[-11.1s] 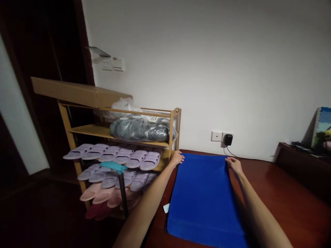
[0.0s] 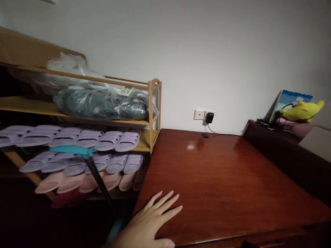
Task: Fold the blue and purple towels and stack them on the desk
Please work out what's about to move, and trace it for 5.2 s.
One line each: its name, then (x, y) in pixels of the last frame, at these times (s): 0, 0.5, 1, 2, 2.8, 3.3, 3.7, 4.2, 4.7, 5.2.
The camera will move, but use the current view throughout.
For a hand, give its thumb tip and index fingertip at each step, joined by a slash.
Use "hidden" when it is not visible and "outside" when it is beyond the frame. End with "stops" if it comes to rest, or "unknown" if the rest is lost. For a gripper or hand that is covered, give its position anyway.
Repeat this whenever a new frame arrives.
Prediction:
blue towel with white tag: hidden hidden (235, 162) (226, 164) (225, 160) (197, 198) (197, 200) (202, 204) (210, 196) (203, 187)

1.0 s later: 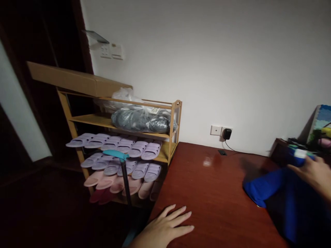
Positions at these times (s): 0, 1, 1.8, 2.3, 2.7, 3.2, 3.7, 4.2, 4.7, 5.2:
blue towel with white tag: (261, 187) (248, 188) (247, 183) (212, 221) (211, 223) (217, 230) (226, 222) (219, 210) (211, 213) (205, 213)
bunch of rolled blue towels: (300, 196) (302, 202) (304, 191) stops
left hand: outside/(197, 228) outside/(196, 225) outside/(198, 227) outside/(224, 246) outside outside (224, 205)/(224, 206) (197, 188)/(192, 192) (190, 205)/(197, 191) (199, 224)/(192, 200)
right hand: (288, 162)/(298, 159) (286, 210)/(290, 198) (251, 206)/(247, 192) outside outside outside/(229, 237) (263, 247)/(250, 221) (244, 193)/(238, 190) (212, 218)/(209, 202) (254, 237)/(241, 234)

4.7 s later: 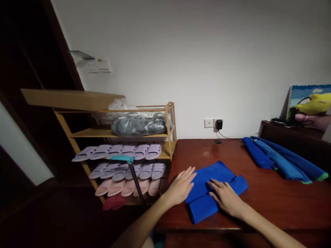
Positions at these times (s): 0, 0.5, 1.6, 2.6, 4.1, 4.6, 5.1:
blue towel with white tag: (212, 189) (208, 192) (214, 196) (212, 198) (202, 195) (204, 199) (204, 201)
left hand: (193, 184)/(198, 173) (202, 197)/(195, 182) (197, 186)/(194, 172) unknown
right hand: (212, 190)/(208, 180) (244, 196)/(235, 197) (244, 209)/(235, 189) unknown

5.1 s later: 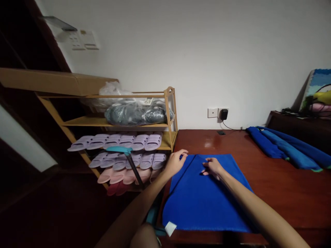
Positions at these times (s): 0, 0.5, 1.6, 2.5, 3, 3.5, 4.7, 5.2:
blue towel with white tag: (206, 194) (212, 191) (223, 191) (222, 188) (220, 190) (225, 191) stops
left hand: (188, 157)/(191, 154) (190, 166)/(188, 156) (187, 173)/(185, 161) (187, 172)/(185, 161) unknown
right hand: (201, 162)/(203, 162) (258, 168)/(260, 168) (288, 176)/(286, 163) (279, 157)/(279, 154) (289, 153)/(294, 156) (290, 174)/(290, 165) (251, 161)/(250, 154) (273, 157)/(273, 154)

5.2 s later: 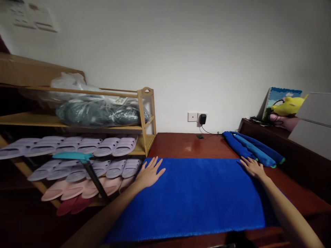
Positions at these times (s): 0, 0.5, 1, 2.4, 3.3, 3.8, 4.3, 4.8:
blue towel with white tag: (199, 195) (200, 195) (201, 192) (204, 193) (204, 193) (206, 193) (209, 191) (203, 193)
left hand: (164, 169)/(162, 160) (164, 170)/(162, 160) (164, 169)/(161, 159) (149, 210)/(152, 186) (207, 155)/(205, 155) (211, 155)/(210, 153) (206, 143)/(205, 142) (183, 132)/(183, 129)
right hand: (241, 161)/(242, 157) (245, 155)/(247, 155) (238, 164)/(240, 159) unknown

